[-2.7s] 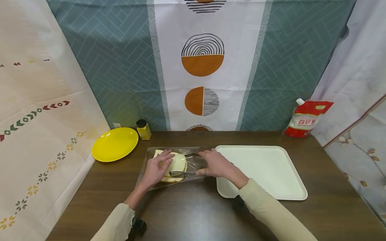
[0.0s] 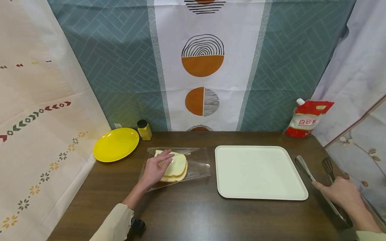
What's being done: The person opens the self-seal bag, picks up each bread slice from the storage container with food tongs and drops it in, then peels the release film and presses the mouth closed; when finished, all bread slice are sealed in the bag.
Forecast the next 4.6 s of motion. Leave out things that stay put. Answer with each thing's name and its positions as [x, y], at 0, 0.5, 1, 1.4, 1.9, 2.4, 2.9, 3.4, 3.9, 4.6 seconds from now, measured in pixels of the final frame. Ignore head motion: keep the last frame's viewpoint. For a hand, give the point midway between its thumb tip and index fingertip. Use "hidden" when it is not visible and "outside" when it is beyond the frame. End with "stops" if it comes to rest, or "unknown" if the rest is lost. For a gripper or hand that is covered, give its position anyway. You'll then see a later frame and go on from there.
right hand: [325, 188] [321, 189] [322, 188] [320, 177] [276, 166] [242, 171] [208, 187] [196, 185] [194, 181] [192, 177]

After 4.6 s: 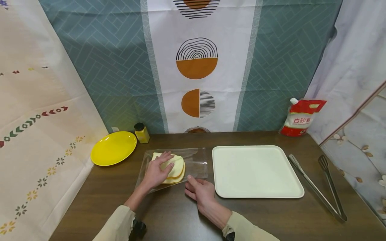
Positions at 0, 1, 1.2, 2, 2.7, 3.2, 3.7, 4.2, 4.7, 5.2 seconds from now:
clear self-seal bag with bread slices: [174, 168] [173, 169] [173, 168] [176, 168] [176, 168] [177, 168] [175, 167] [176, 170] [180, 158] [189, 167]
left hand: [172, 160] [171, 147] [178, 141] [191, 150] [193, 152] [192, 150] [187, 142] [173, 134] [149, 136] [150, 144]
right hand: [189, 178] [191, 183] [191, 183] [191, 181] [190, 180] [190, 181] [189, 181] [201, 172] [206, 150] [217, 143]

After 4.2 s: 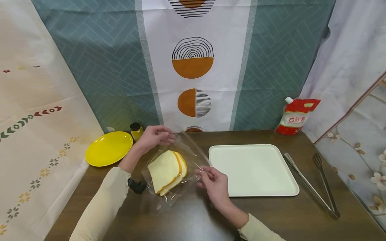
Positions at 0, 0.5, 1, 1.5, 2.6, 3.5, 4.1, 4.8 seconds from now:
clear self-seal bag with bread slices: [172, 169] [176, 157] [185, 167] [193, 180] [207, 204] [208, 204] [208, 208] [207, 208]
left hand: [169, 134] [145, 136] [145, 144] [153, 159] [165, 188] [170, 183] stops
right hand: [197, 171] [201, 149] [213, 142] [224, 155] [244, 184] [220, 176] [164, 177] [169, 179]

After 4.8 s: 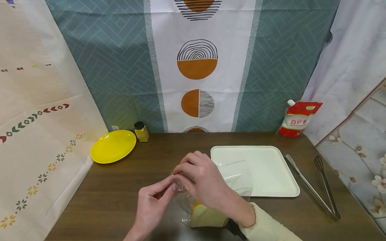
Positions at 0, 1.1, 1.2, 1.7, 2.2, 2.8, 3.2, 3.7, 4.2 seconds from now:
clear self-seal bag with bread slices: [210, 204] [209, 205] [209, 204] [209, 200] [209, 199] [208, 199] [208, 200] [207, 199] [204, 198]
thin release film strip: hidden hidden hidden [195, 162] [213, 157] [253, 146] [277, 143] [301, 150] [285, 186]
right hand: [173, 175] [176, 175] [177, 174] [199, 151] [228, 138] [277, 127] [311, 124] [339, 133] [319, 171]

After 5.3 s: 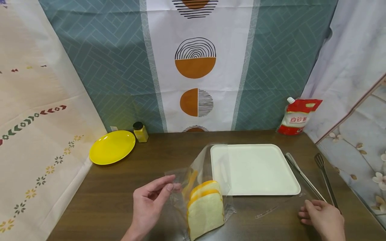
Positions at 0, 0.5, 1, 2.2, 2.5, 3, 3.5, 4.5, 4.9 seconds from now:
left hand: [172, 183] [171, 184] [166, 183] [166, 175] [166, 176] [165, 170] [167, 177] stops
right hand: [309, 201] [252, 169] [219, 158] [238, 166] [238, 167] [239, 167] [240, 167] [243, 173] [244, 174]

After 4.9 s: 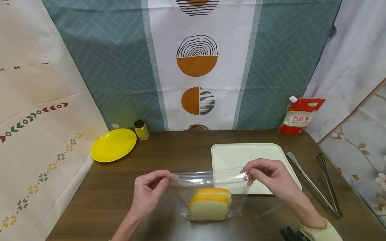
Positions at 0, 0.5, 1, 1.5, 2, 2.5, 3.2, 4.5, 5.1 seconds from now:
left hand: [170, 178] [169, 178] [172, 179] [175, 178] [175, 176] [176, 175] [177, 178] [176, 184] [176, 184]
right hand: [245, 173] [246, 172] [245, 174] [244, 174] [247, 172] [231, 173] [186, 187] [216, 185] [231, 184]

